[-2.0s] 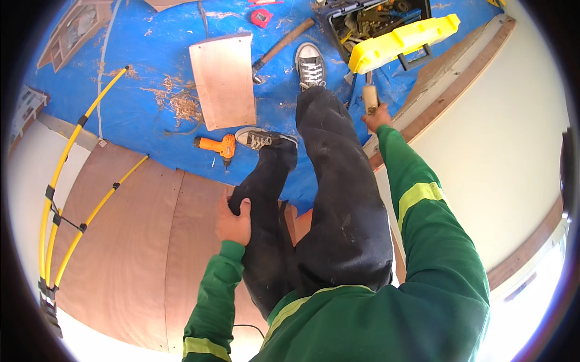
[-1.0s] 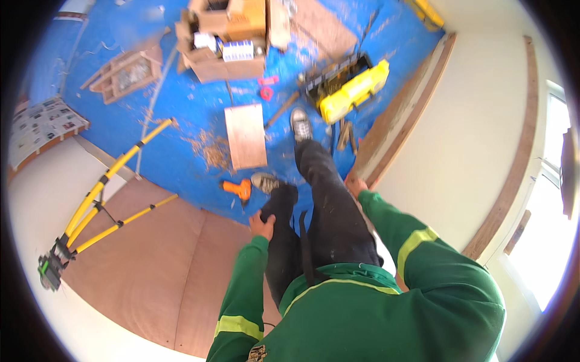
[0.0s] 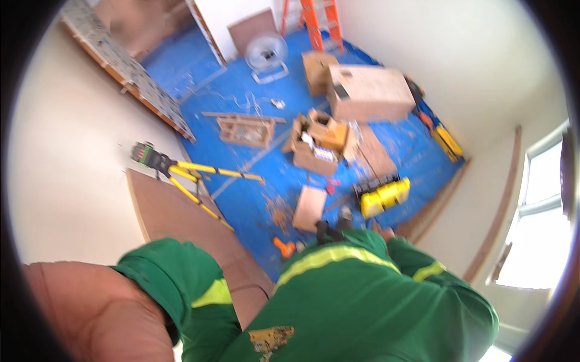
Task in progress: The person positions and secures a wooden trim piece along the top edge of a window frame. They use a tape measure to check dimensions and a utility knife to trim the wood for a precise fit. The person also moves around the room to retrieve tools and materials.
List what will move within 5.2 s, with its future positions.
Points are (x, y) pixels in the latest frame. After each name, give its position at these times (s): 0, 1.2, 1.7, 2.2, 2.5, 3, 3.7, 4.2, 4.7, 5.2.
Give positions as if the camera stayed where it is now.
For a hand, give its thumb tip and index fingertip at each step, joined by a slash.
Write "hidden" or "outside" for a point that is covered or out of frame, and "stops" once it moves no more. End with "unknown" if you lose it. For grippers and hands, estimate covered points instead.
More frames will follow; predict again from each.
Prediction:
red tape measure with yellow blade: (330, 190) (330, 190) (330, 190) (330, 190) (330, 190) (330, 190) (322, 191) (326, 185) (347, 192) (385, 246)
right hand: (376, 235)/(377, 232) (378, 283)/(378, 285) (378, 251)/(378, 248) (365, 248)/(366, 245) (362, 253)/(363, 251) (355, 256)/(364, 253) (370, 248)/(381, 248) (360, 253)/(371, 256) (365, 234)/(369, 240) (385, 246)/(387, 254)

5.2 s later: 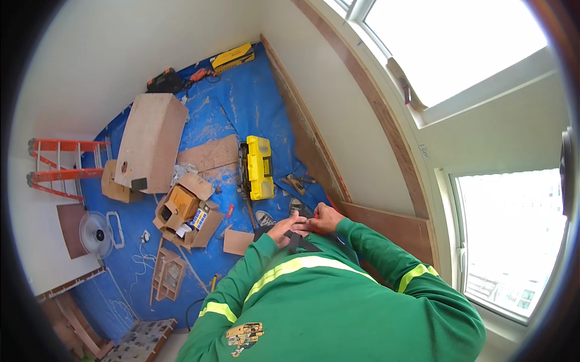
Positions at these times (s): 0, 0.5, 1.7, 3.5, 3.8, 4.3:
red tape measure with yellow blade: (306, 224) (315, 225) (424, 301) (474, 231) (473, 226) (474, 223)
left hand: (298, 213)/(305, 221) (310, 220)/(311, 223) (200, 110)/(204, 112) (219, 237)/(223, 240) (221, 223)/(225, 227) (219, 217)/(224, 221)
right hand: (307, 221)/(317, 214) (307, 235)/(310, 227) (416, 303)/(415, 307) (478, 228)/(479, 229) (477, 223)/(478, 223) (476, 224)/(475, 225)

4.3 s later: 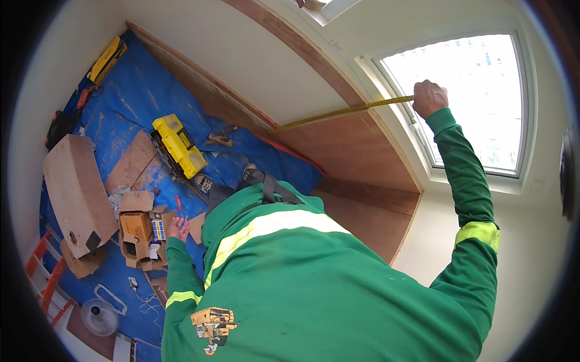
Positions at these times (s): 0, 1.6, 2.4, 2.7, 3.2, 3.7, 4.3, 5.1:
red tape measure with yellow blade: (418, 98) (423, 95) (407, 90) (403, 86) (404, 87) (402, 84) stops
left hand: (172, 216)/(179, 216) (253, 209)/(241, 208) (251, 205)/(239, 204) stops
right hand: (421, 98)/(420, 98) (421, 94)/(425, 94) (406, 90)/(411, 91) (402, 84)/(408, 86) stops

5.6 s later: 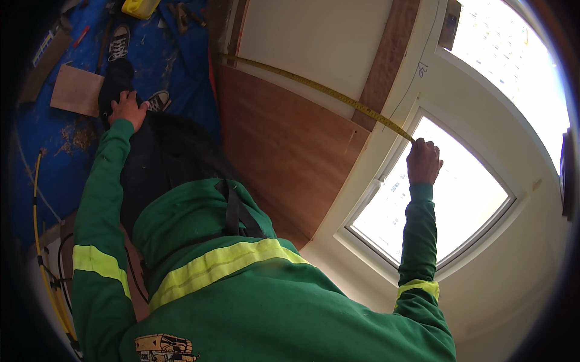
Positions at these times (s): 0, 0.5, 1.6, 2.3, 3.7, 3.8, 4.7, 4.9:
red tape measure with yellow blade: (415, 142) (412, 149) (413, 147) (449, 85) outside outside outside outside
left hand: (144, 102)/(133, 91) (144, 101)/(132, 91) (145, 100)/(133, 89) (102, 84)/(102, 85) (99, 137)/(108, 139) (101, 132)/(110, 135) (101, 126)/(112, 130) (105, 130)/(113, 132)
right hand: (416, 143)/(418, 148) (412, 150)/(413, 154) (414, 148)/(415, 153) (453, 91)/(451, 90) unknown

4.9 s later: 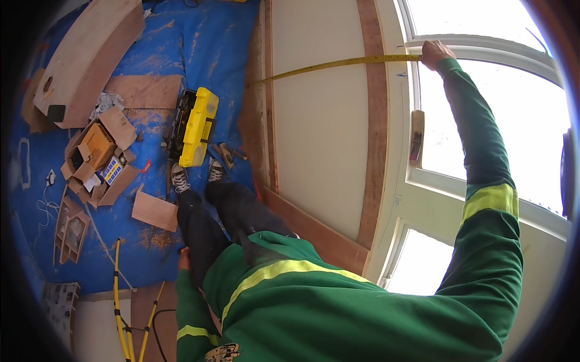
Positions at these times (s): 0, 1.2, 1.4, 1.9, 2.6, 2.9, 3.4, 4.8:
red tape measure with yellow blade: (423, 58) (422, 79) (424, 78) (427, 81) (428, 80) stops
right hand: (424, 55)/(429, 61) (426, 78)/(426, 81) (425, 78)/(426, 80) (428, 81)/(429, 82) (427, 78)/(431, 80) (426, 77)/(431, 79) (429, 77)/(434, 80) (428, 74)/(430, 77)

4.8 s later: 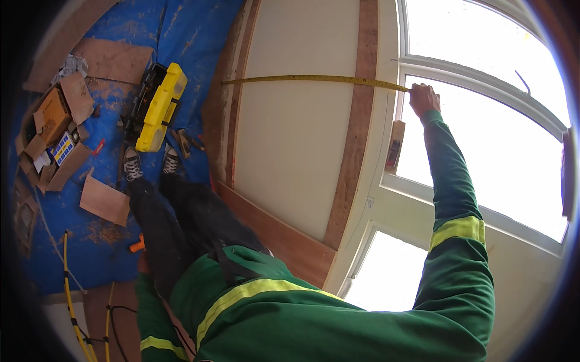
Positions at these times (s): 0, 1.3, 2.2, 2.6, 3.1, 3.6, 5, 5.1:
left hand: (146, 249)/(152, 245) (157, 262)/(154, 253) (149, 256)/(150, 251) (149, 257)/(148, 251) (143, 251)/(145, 249) (148, 257)/(148, 250) stops

